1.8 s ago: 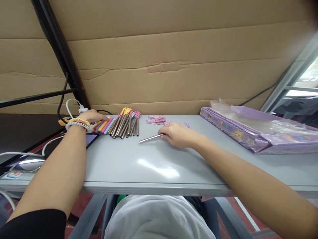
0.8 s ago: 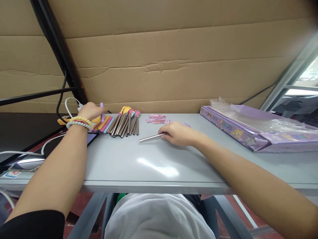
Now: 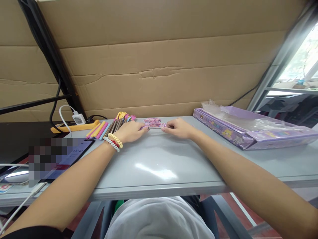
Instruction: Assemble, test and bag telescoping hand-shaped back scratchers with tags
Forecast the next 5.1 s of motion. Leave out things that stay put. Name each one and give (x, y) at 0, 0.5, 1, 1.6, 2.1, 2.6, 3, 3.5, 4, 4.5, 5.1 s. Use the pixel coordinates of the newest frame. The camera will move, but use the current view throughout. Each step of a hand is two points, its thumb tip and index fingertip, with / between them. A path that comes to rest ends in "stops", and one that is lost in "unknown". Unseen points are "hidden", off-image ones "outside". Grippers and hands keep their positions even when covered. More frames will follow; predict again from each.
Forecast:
purple handle sleeve: (144, 126) (145, 127) (145, 130) (147, 131) (149, 132) (148, 133) (148, 132) (148, 132) (149, 133) (146, 129) (141, 126)
left hand: (149, 128)/(145, 132) (151, 128)/(144, 132) (151, 132)/(145, 134) (151, 133)/(149, 132) (153, 134)/(153, 135) (152, 134)/(151, 134) (151, 134)/(148, 132) (152, 133)/(149, 131) (153, 135)/(150, 134) (148, 132)/(148, 129) (147, 130)/(137, 130)
right hand: (162, 130)/(173, 132) (162, 128)/(174, 132) (162, 131)/(173, 134) (163, 132)/(174, 135) (163, 133)/(174, 134) (162, 133)/(172, 136) (159, 133)/(170, 137) (159, 133)/(169, 137) (158, 134)/(168, 139) (158, 134)/(167, 137) (160, 130)/(169, 136)

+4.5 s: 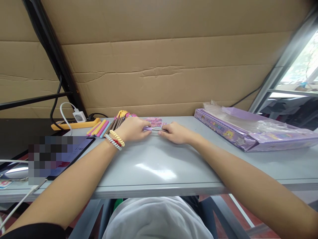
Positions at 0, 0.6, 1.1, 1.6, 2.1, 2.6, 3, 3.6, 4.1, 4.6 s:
purple handle sleeve: (147, 128) (142, 125) (145, 130) (148, 131) (149, 132) (151, 134) (150, 133) (147, 130) (150, 133) (152, 134)
left hand: (149, 131)/(149, 128) (148, 129)/(137, 129) (150, 133)/(142, 132) (152, 134)/(144, 133) (152, 135)/(145, 134) (155, 137)/(147, 137) (154, 136)/(146, 137) (150, 133)/(144, 132) (153, 136)/(146, 138) (156, 136)/(148, 139)

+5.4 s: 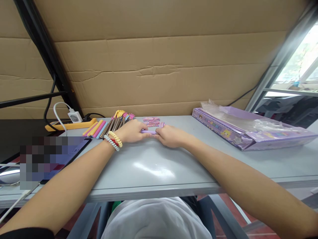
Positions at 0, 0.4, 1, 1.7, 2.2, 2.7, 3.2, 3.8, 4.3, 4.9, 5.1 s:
telescoping metal back scratcher with purple claw: (158, 133) (158, 128) (159, 132) (161, 133) (159, 127) (156, 128) (158, 111) (161, 104) (167, 99) (167, 107) (163, 108)
purple handle sleeve: (147, 132) (140, 127) (144, 130) (149, 133) (148, 129) (149, 131) (123, 114) (101, 107) (83, 107) (92, 112) (98, 113)
left hand: (153, 135)/(143, 137) (146, 130)/(137, 131) (150, 133)/(139, 136) (153, 135)/(145, 138) (150, 130)/(145, 132) (154, 131)/(151, 133) (135, 114)/(135, 115) (116, 108)/(118, 110) (97, 106)/(100, 106) (106, 112)/(108, 111) (112, 114)/(114, 113)
right hand: (153, 135)/(159, 138) (157, 130)/(162, 134) (158, 133)/(165, 139) (161, 133)/(166, 137) (166, 122)/(169, 126) (160, 122)/(162, 128) (180, 104)/(180, 110) (202, 98)/(202, 104) (233, 88)/(230, 92) (224, 100)/(226, 101) (206, 102)/(206, 107)

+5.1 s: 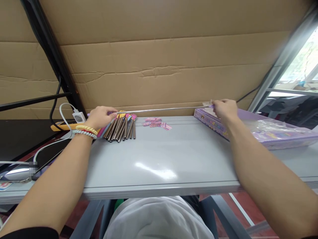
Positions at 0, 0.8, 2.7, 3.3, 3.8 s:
telescoping metal back scratcher with purple claw: (165, 109) (161, 121) (167, 111) (164, 109) (161, 127)
purple handle sleeve: (102, 114) (149, 124) (99, 114) (93, 111) (151, 132)
left hand: (115, 114)/(117, 113) (153, 124)/(150, 124) (112, 114)/(115, 115) (109, 111)/(111, 111) (157, 131)/(154, 134)
right hand: (208, 103)/(208, 108) (160, 119)/(163, 120) (219, 103)/(220, 105) (216, 107)/(219, 109) (164, 122)/(167, 129)

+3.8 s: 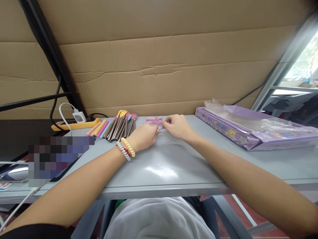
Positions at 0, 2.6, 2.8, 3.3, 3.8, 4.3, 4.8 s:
telescoping metal back scratcher with purple claw: (161, 126) (161, 112) (159, 120) (160, 124) (182, 109) (190, 105) (170, 128)
purple handle sleeve: (152, 132) (122, 120) (148, 124) (150, 127) (164, 118) (179, 124) (190, 137)
left hand: (158, 130)/(154, 134) (136, 117)/(136, 120) (154, 124)/(151, 127) (154, 128)/(153, 128) (159, 123)/(156, 123) (138, 118)/(138, 120) (130, 120)/(129, 119)
right hand: (165, 121)/(168, 128) (184, 108)/(185, 112) (162, 114)/(164, 118) (162, 119)/(162, 120) (178, 102)/(174, 110) (178, 102)/(179, 117) (168, 131)/(175, 132)

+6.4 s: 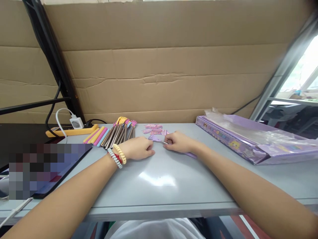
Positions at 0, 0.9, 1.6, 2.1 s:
left hand: (154, 151)/(148, 153) (150, 148)/(145, 149) stops
right hand: (165, 147)/(169, 147) (168, 149)/(173, 147) (173, 139)/(176, 139) (213, 121)/(218, 122)

